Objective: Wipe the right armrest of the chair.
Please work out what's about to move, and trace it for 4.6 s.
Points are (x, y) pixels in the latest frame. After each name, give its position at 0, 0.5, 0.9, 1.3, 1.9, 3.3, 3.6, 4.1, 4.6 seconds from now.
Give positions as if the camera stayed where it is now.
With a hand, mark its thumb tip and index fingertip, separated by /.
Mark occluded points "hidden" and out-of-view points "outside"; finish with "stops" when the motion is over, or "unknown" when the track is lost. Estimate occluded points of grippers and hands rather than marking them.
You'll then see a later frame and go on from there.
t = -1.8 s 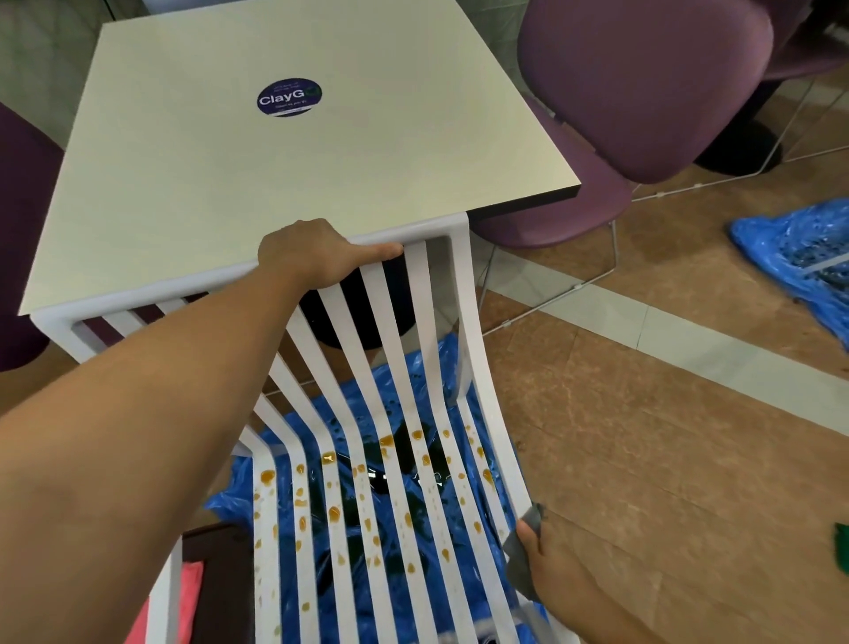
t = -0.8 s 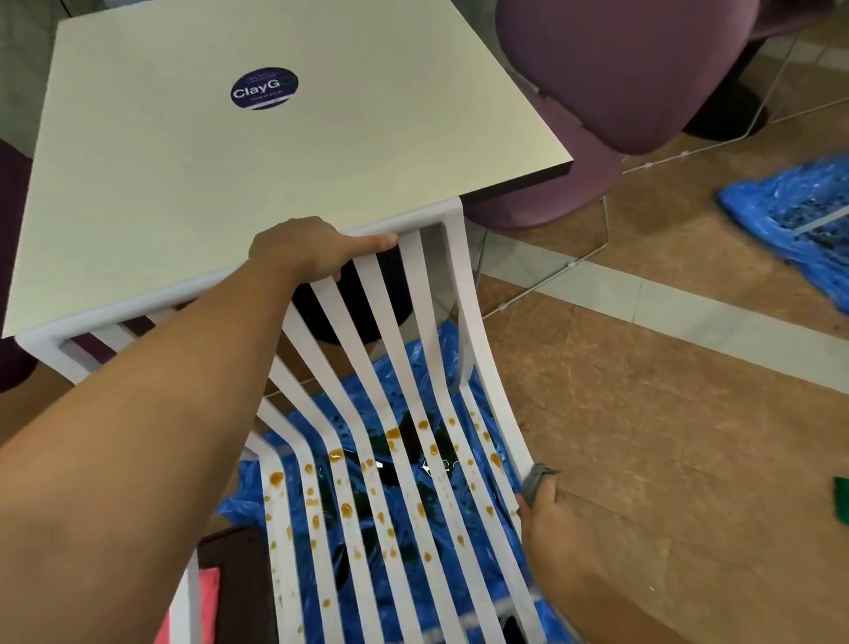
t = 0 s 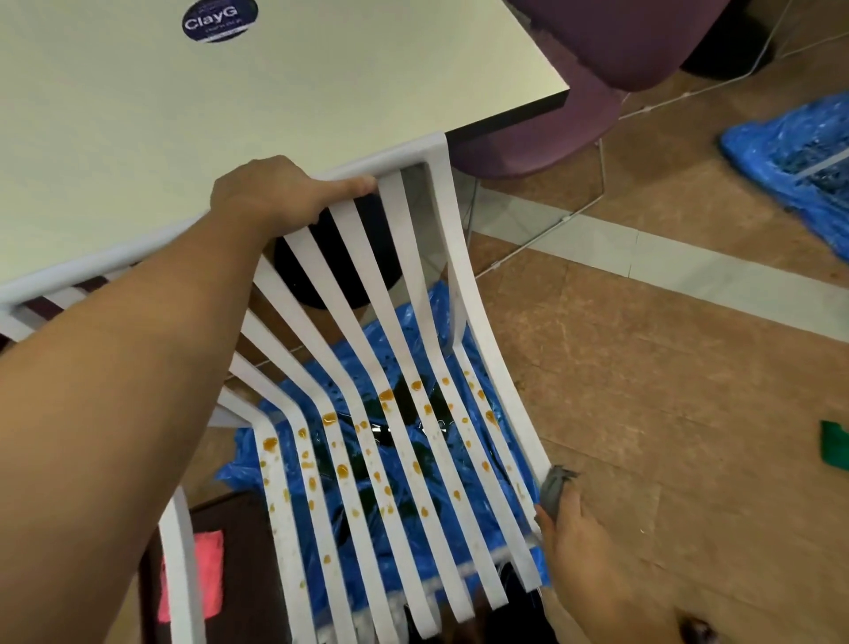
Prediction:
grey cleaning cloth: (554, 491) (506, 390) (508, 390) (502, 374) (423, 126) (515, 392) (484, 334) (511, 401) (493, 385)
left hand: (378, 183)/(313, 227) (375, 183)/(303, 211) (378, 184)/(306, 213) (373, 186)/(305, 216) (371, 180)/(304, 212) (358, 167)/(296, 210) stops
right hand: (543, 512)/(561, 495) (493, 393)/(511, 396) (494, 399)/(514, 398) (489, 381)/(501, 384) (437, 116)/(429, 105) (506, 398)/(508, 413) (480, 337)/(488, 326) (485, 443)/(496, 394) (500, 401)/(502, 387)

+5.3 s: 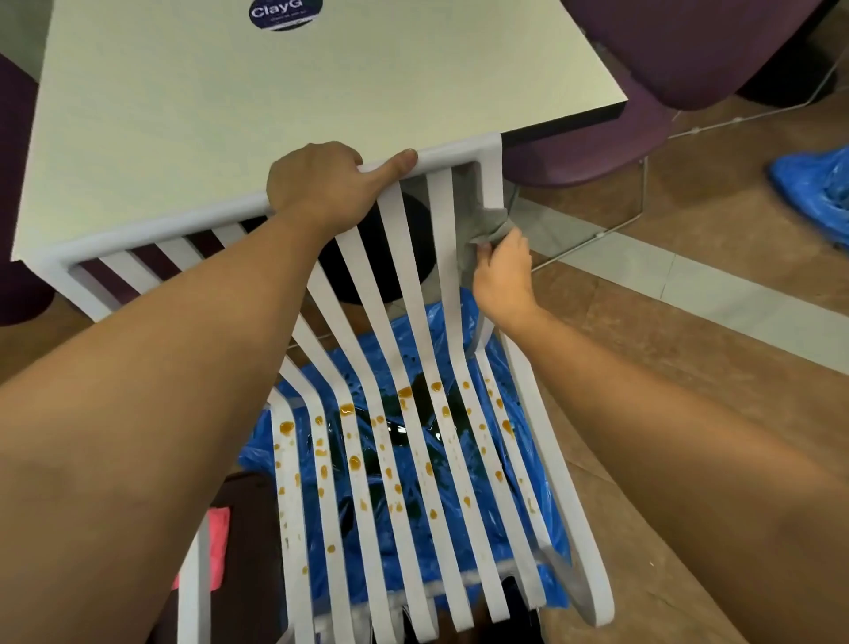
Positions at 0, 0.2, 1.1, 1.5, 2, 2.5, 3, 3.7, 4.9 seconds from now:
grey cleaning cloth: (494, 236) (489, 281) (512, 366) (551, 482) (516, 377) (545, 470) (543, 454) (557, 506) (540, 451)
left hand: (413, 159)/(346, 197) (412, 158)/(346, 197) (416, 164)/(344, 199) (416, 167)/(343, 202) (410, 158)/(347, 197) (386, 211)/(358, 170) (355, 398)/(353, 374) (181, 597)/(185, 593) (181, 600)/(168, 601)
right hand: (485, 244)/(491, 236) (487, 292)/(494, 272) (498, 369)/(517, 354) (541, 490)/(565, 483) (506, 378)/(532, 367) (538, 477)/(560, 472) (533, 460)/(558, 458) (548, 518)/(564, 533) (525, 457)/(548, 464)

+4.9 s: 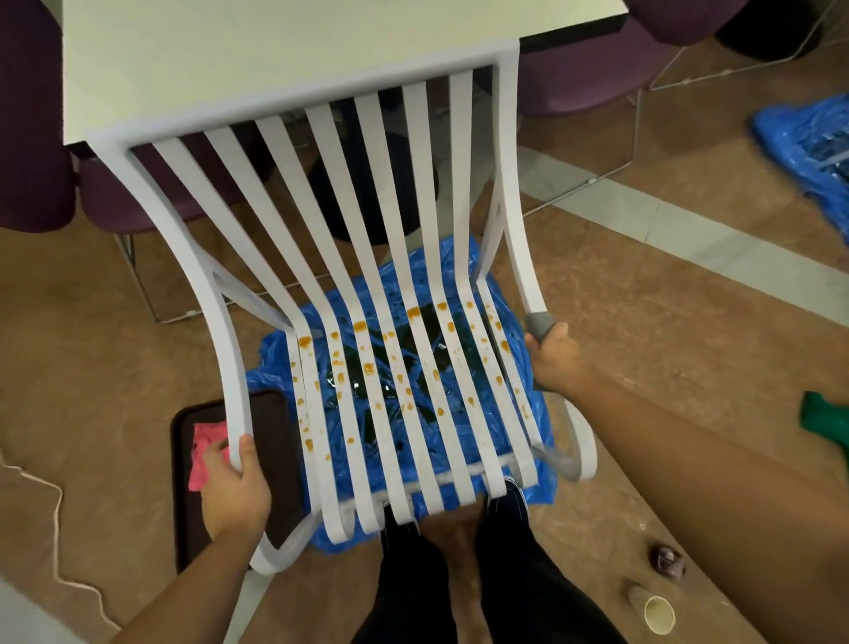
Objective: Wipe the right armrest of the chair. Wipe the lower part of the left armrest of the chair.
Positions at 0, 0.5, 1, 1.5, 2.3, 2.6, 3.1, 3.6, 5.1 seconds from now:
grey cleaning cloth: (540, 331) (555, 382) (551, 320) (223, 346) (217, 390) (225, 499) (220, 419) (224, 443) (217, 478)
left hand: (241, 435)/(226, 445) (223, 435)/(234, 453) (229, 436)/(248, 451) (227, 457)/(272, 482) (194, 505)/(237, 503) (201, 501)/(235, 501) (213, 503)/(242, 507) (210, 502)/(237, 506) (206, 515)/(230, 498)
right hand: (527, 335)/(547, 342) (545, 384)/(563, 397) (553, 331)/(549, 324) (239, 355)/(223, 337) (202, 419)/(202, 387) (215, 531)/(208, 507) (210, 446)/(207, 425) (215, 460)/(208, 440) (219, 489)/(205, 462)

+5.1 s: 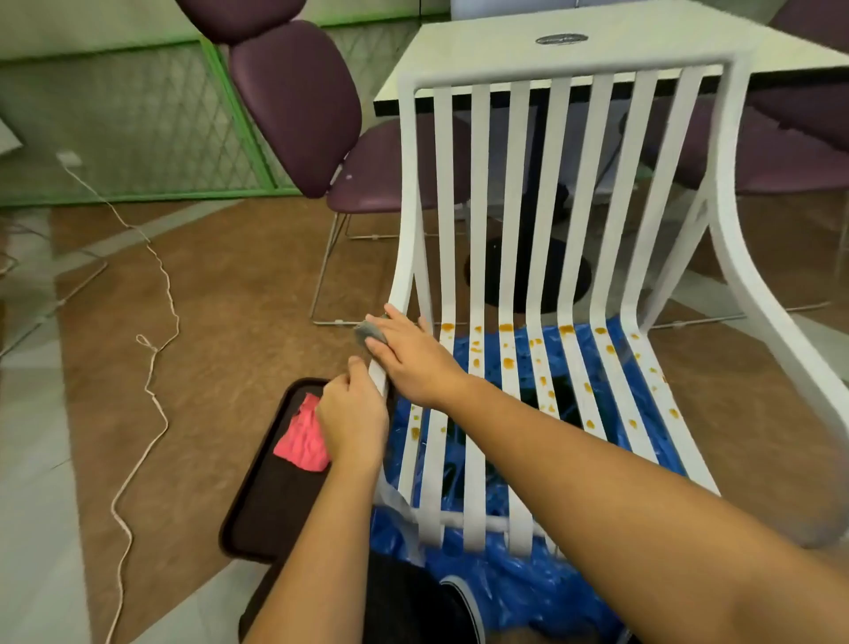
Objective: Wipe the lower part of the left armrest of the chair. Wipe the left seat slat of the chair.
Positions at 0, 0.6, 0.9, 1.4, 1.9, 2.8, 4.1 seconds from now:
grey cleaning cloth: (370, 335) (372, 358) (426, 369) (470, 432) (467, 446) (461, 446) (400, 441)
left hand: (350, 356)/(365, 373) (345, 360)/(367, 372) (374, 378)/(383, 372) (434, 404)/(479, 416) (447, 408)/(470, 419) (422, 416)/(467, 416) (406, 419)/(415, 433)
right hand: (371, 337)/(363, 321) (368, 356)/(367, 339) (440, 330)/(421, 345) (465, 432)/(458, 409) (487, 436)/(489, 418) (493, 437)/(488, 423) (463, 456)/(476, 450)

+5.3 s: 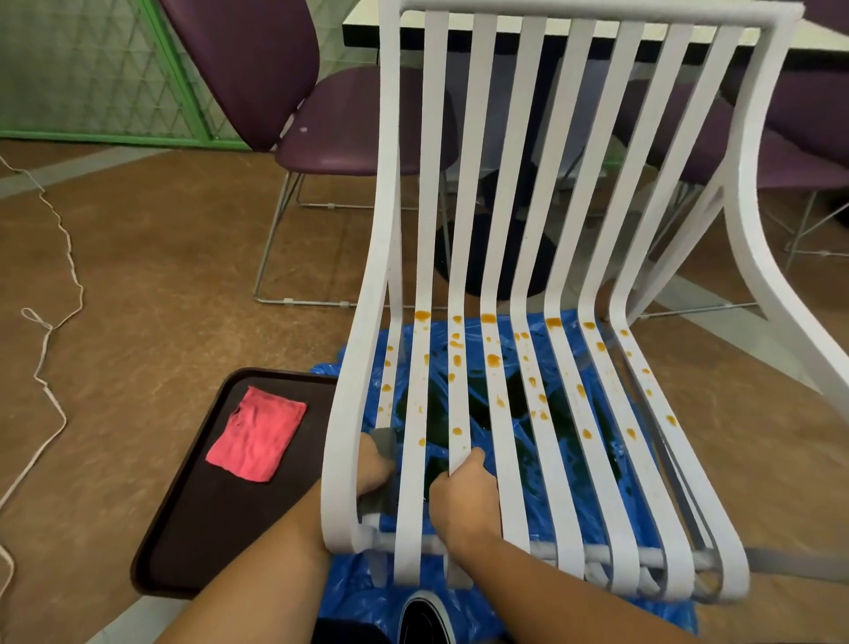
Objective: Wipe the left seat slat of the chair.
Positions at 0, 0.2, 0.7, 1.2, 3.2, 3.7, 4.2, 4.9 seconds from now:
grey cleaning cloth: (381, 465) (383, 450) (380, 469) (386, 437) (378, 466) (380, 463) (382, 437) (385, 430)
left hand: (386, 460)/(369, 458) (388, 449)/(367, 443) (387, 460)/(381, 461) (395, 426)/(388, 429) (391, 457)/(366, 463) (378, 456)/(371, 452) (380, 432)/(371, 424) (392, 430)/(382, 427)

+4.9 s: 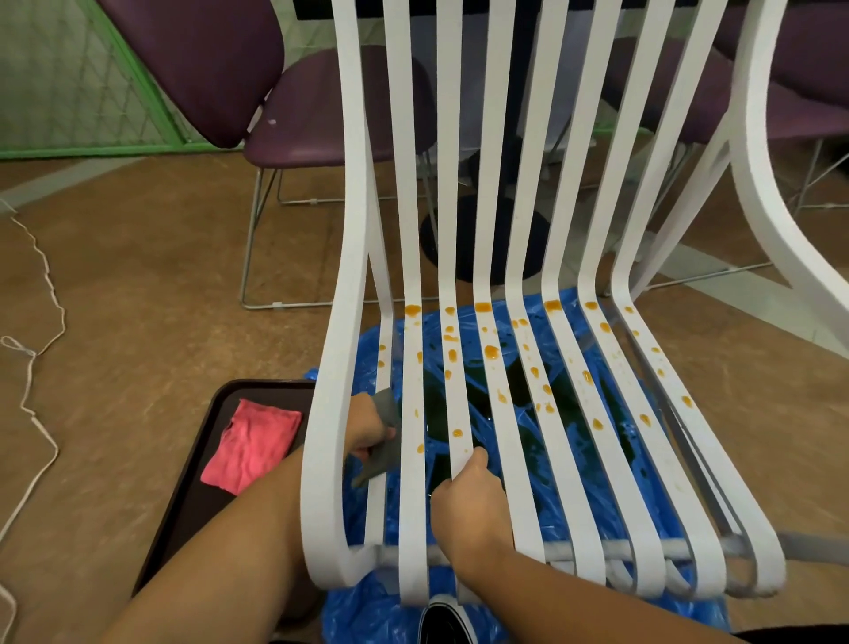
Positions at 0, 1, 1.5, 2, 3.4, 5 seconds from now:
grey cleaning cloth: (382, 436) (379, 449) (383, 374) (386, 340) (385, 342) (381, 498)
left hand: (390, 435)/(379, 432) (394, 447)/(377, 446) (391, 373)/(375, 386) (395, 336)/(376, 344) (387, 348)/(377, 344) (377, 507)/(375, 504)

